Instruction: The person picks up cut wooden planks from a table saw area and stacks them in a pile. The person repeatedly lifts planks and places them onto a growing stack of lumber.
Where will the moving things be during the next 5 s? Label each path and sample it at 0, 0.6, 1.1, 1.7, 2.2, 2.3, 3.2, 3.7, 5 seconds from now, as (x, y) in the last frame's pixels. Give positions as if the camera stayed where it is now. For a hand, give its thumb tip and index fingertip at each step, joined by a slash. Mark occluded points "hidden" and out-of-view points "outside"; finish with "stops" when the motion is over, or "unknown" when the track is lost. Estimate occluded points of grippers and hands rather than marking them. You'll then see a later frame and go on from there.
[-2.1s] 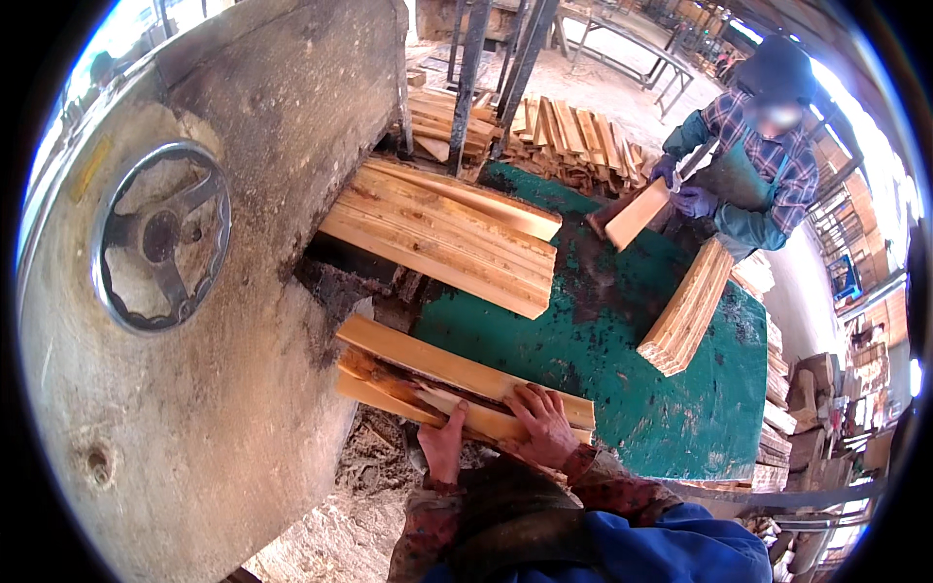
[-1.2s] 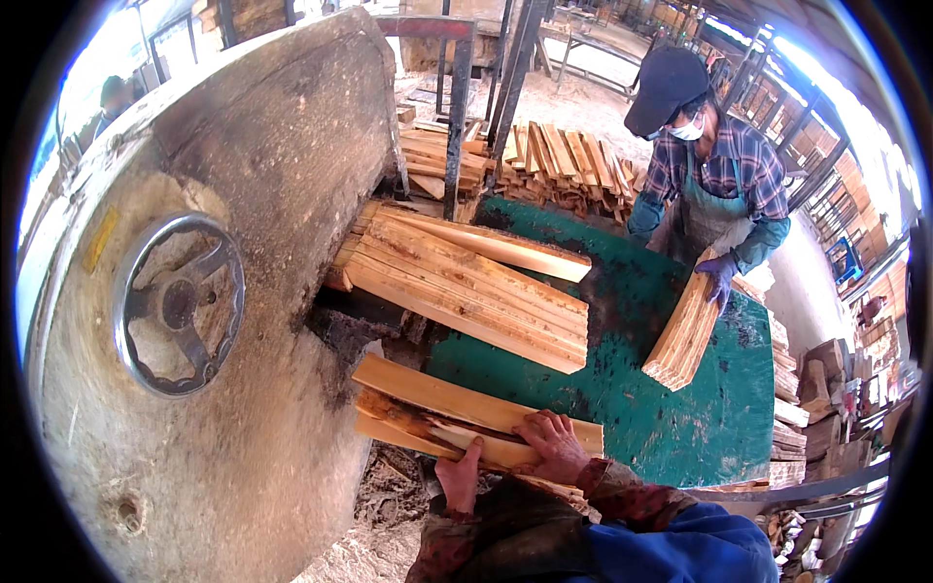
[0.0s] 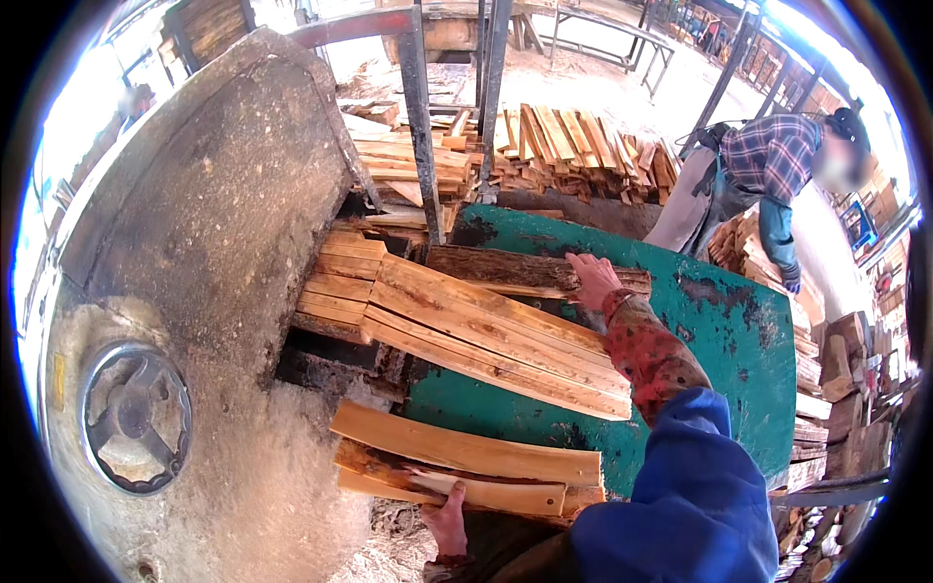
bundle of wooden offcut slabs: (464, 466) (465, 466) (461, 474) (440, 463) (443, 464) (446, 464) (472, 461) (463, 460) (412, 461)
narrow bark slab: (536, 273) (539, 263) (433, 467) (403, 461) (404, 465) (409, 465) (448, 451) (434, 452) hidden
wide dark bark slab: (324, 328) (324, 328) (324, 328) (324, 328) (345, 360) (347, 366) (454, 495) (443, 487) (368, 490)
left hand: (461, 484)/(446, 478) (459, 483)/(449, 478) (464, 483)/(459, 480) (468, 477)/(457, 473) (468, 476)/(461, 471) (468, 476)/(461, 471) (454, 484)/(454, 476) (460, 482)/(453, 477) (471, 481)/(467, 478)
right hand: (572, 296)/(572, 260) (605, 321)/(615, 287) (527, 490)/(521, 451) (445, 384)/(446, 342) (422, 361)/(425, 342) (432, 367)/(434, 345) (552, 489)/(557, 470) (482, 428)/(485, 411) (351, 355)/(360, 309)

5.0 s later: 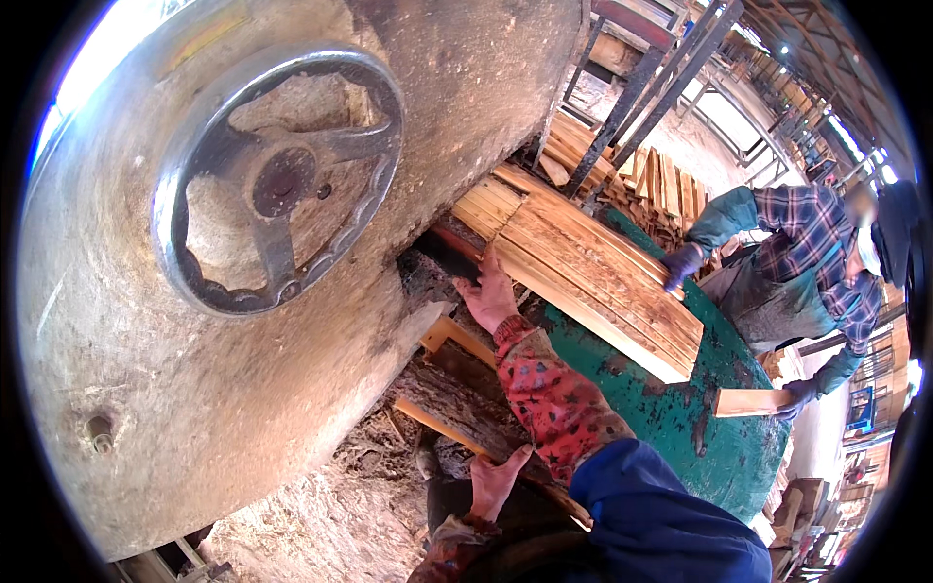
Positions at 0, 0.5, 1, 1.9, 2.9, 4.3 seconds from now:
bundle of wooden offcut slabs: (474, 408) (475, 409) (480, 409) (498, 416) (516, 423) (522, 427)
wide dark bark slab: (478, 417) (475, 418) (477, 420) (504, 435) (524, 440) (534, 444)
dark reddish bark slab: (449, 248) (453, 254) (450, 290) (509, 338) (516, 371) (534, 404)
right hand: (460, 280)/(491, 243) (463, 281)/(469, 247) (459, 315)/(468, 286) (584, 394)/(576, 381) (571, 444)/(577, 402) (631, 295)/(638, 280)

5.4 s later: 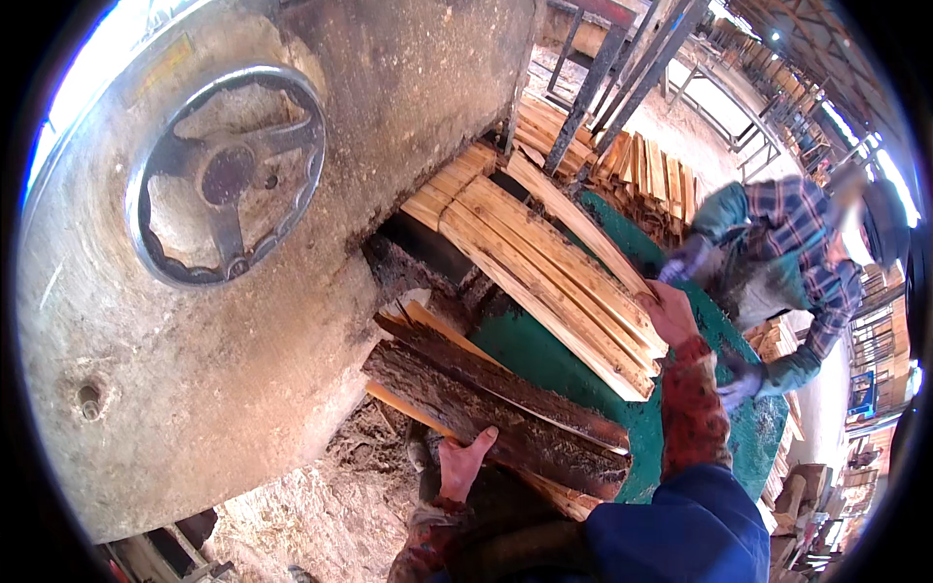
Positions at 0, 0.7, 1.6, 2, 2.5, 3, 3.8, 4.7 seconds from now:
bundle of wooden offcut slabs: (493, 408) (485, 402) (485, 414) (481, 419) (459, 410) (487, 415) (491, 422) (507, 422)
wide dark bark slab: (490, 423) (478, 414) (477, 431) (477, 435) (462, 425) (482, 432) (484, 437) (488, 439)
dark reddish bark slab: (503, 382) (478, 369) hidden hidden hidden hidden hidden hidden
thin bark-edged strip: (580, 226) (492, 357) (496, 375) (479, 367) hidden hidden hidden hidden
narrow dark bark slab: hidden hidden (410, 245) (410, 245) (412, 240) (478, 286) (524, 400) (541, 396)
left hand: (492, 429)/(484, 424) (494, 425)/(489, 421) (490, 444)/(480, 437) (492, 446)/(482, 435) (495, 446)/(489, 443) (491, 445)/(480, 436) (475, 445)/(474, 445) (475, 440)/(466, 441)
right hand: (640, 296)/(641, 286) (552, 405)/(561, 375) (552, 441)/(562, 405) (490, 346)/(494, 321) (436, 269)/(423, 248) (558, 345)/(546, 314) (596, 490)/(586, 464) (549, 501)/(552, 472)

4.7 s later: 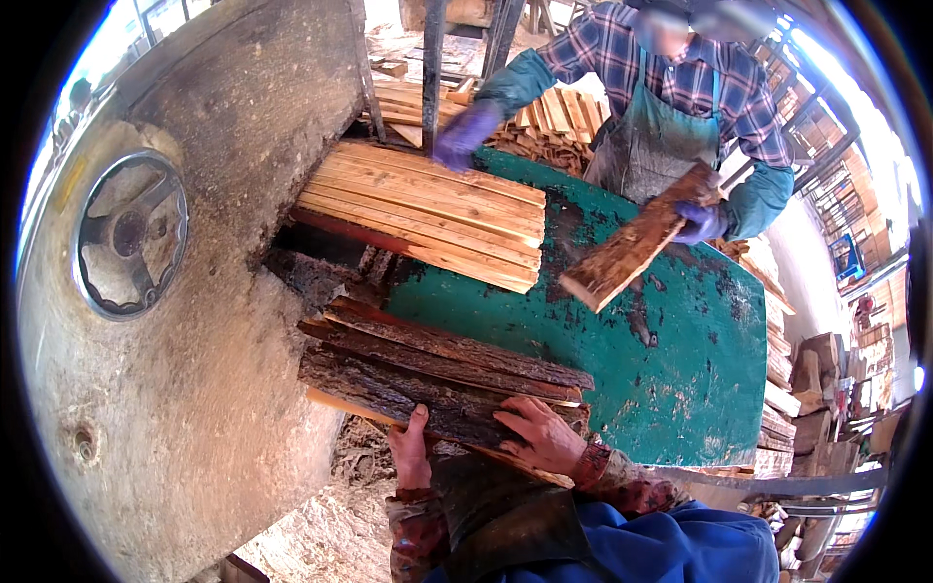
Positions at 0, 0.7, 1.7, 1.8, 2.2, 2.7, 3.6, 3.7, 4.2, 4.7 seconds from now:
bundle of wooden offcut slabs: (442, 379) (442, 379) (445, 380) (443, 379) (436, 376) (427, 378) (410, 378) (414, 375) (424, 377) (422, 391)
orange-brown rough slab: (641, 238) (641, 238) (483, 323) (477, 321) (433, 323) (406, 353) (377, 348) (383, 345) (399, 346) (409, 349)
wide brown bark slab: hidden hidden (319, 229) (319, 229) (319, 229) (319, 229) (319, 253) (319, 252) (336, 261) (371, 353)
left hand: (420, 406)/(419, 411) (415, 406)/(414, 414) (418, 406)/(416, 412) (420, 407)/(418, 414) (425, 410)/(421, 407) (430, 409)/(425, 407) (434, 409)/(430, 409) (439, 409)/(434, 413) (436, 408)/(429, 415) (429, 411)/(424, 407)
right hand: (508, 446)/(499, 415) (510, 446)/(503, 418) (537, 371)/(545, 330) (536, 370)/(543, 329) (515, 386)/(523, 339) (499, 391)/(499, 348) (417, 282)/(425, 255) (410, 274)/(415, 253) (442, 288)/(450, 270) (545, 402)/(545, 374)

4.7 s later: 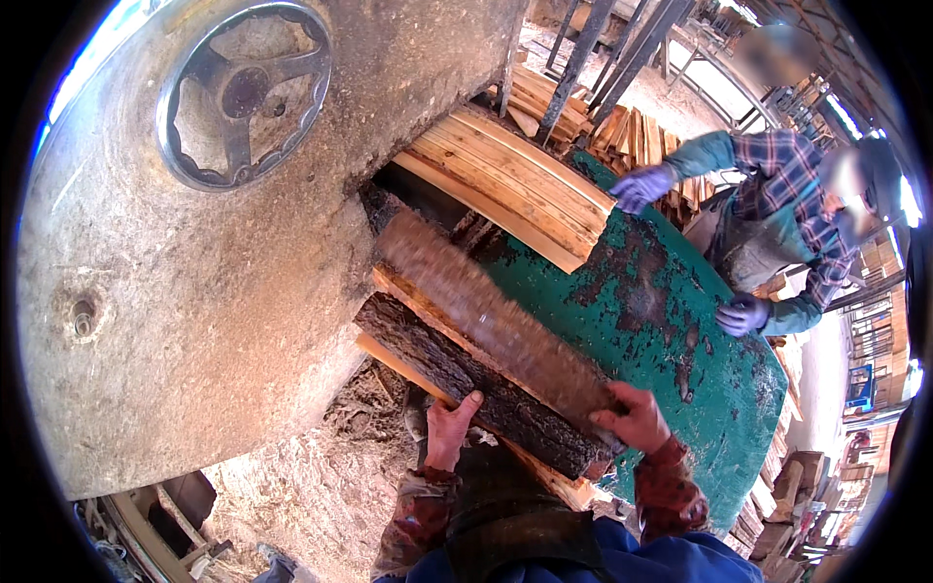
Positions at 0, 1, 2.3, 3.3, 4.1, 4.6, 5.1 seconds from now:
bundle of wooden offcut slabs: (474, 372) (499, 367) (498, 373) (487, 362) (452, 349) (481, 360) (485, 367)
orange-brown rough slab: (489, 328) (512, 341) (514, 344) (483, 350) (434, 298) (472, 334) (481, 337)
wide brown bark slab: (496, 324) (510, 393) (505, 386) (479, 379) (424, 338) (461, 364) (486, 382)
pale thin plank: hidden hidden (647, 292) (513, 335) (447, 283) (501, 324) (471, 304)
broad rough bark slab: hidden hidden hidden (400, 166) (410, 168) (471, 220) (511, 309)
left hand: (477, 394)/(468, 388) (474, 397)/(469, 391) (473, 398)/(467, 395) (480, 402)/(469, 388) (496, 410)/(481, 397) (488, 405)/(476, 390) (479, 399)/(473, 389)
right hand: (594, 420)/(601, 394) (567, 447)/(572, 428) (634, 331)/(653, 308) (547, 342)/(545, 315) (416, 183)/(424, 177) (551, 285)/(555, 283) (623, 409)/(619, 402)

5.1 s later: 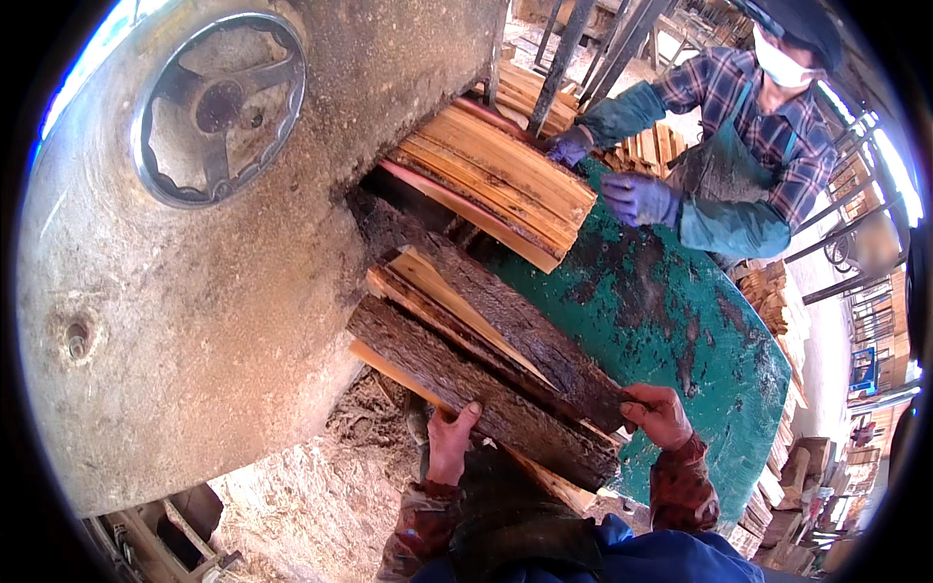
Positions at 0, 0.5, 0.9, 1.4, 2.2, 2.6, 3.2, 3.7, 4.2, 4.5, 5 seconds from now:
bundle of wooden offcut slabs: (481, 372) (495, 369) (493, 372) (497, 369) (490, 381) (491, 368) (496, 367) (489, 368) (488, 369) (486, 375) (479, 394)
pale thin plank: (464, 309) (512, 338) (504, 339) (521, 340) (502, 309) (496, 307) (500, 310) hidden hidden hidden hidden
broad rough bark slab: (503, 313) (487, 388) (495, 389) (496, 391) (495, 405) (477, 397) (477, 385) (477, 393) (486, 397) (477, 404) (452, 413)
reddish splintered plank: (493, 120) (493, 120) (493, 120) (637, 352) (543, 377) (564, 374) (534, 364) (508, 374) (514, 339) (512, 349) (512, 388)
thin gray bark slab: hidden hidden hidden hidden hidden (655, 378) (718, 406) (502, 318) (495, 300) (507, 313) (530, 347)
left hand: (476, 405)/(470, 394) (466, 408)/(461, 396) (466, 401)/(457, 396) (470, 402)/(459, 394) (473, 405)/(465, 397) (479, 405)/(461, 389) (479, 407)/(460, 389) (478, 408)/(462, 391) (469, 401)/(467, 398) (455, 419)/(455, 406) (422, 414)/(450, 403)
right hand: (623, 409)/(619, 402) (598, 464)/(597, 456) (622, 433)/(627, 412) (646, 385)/(659, 344) (645, 419)/(645, 400) (697, 420)/(700, 407) (739, 436)/(743, 427) (560, 345)/(563, 311) (536, 334)/(552, 307) (540, 355)/(559, 338) (532, 417)/(561, 402)

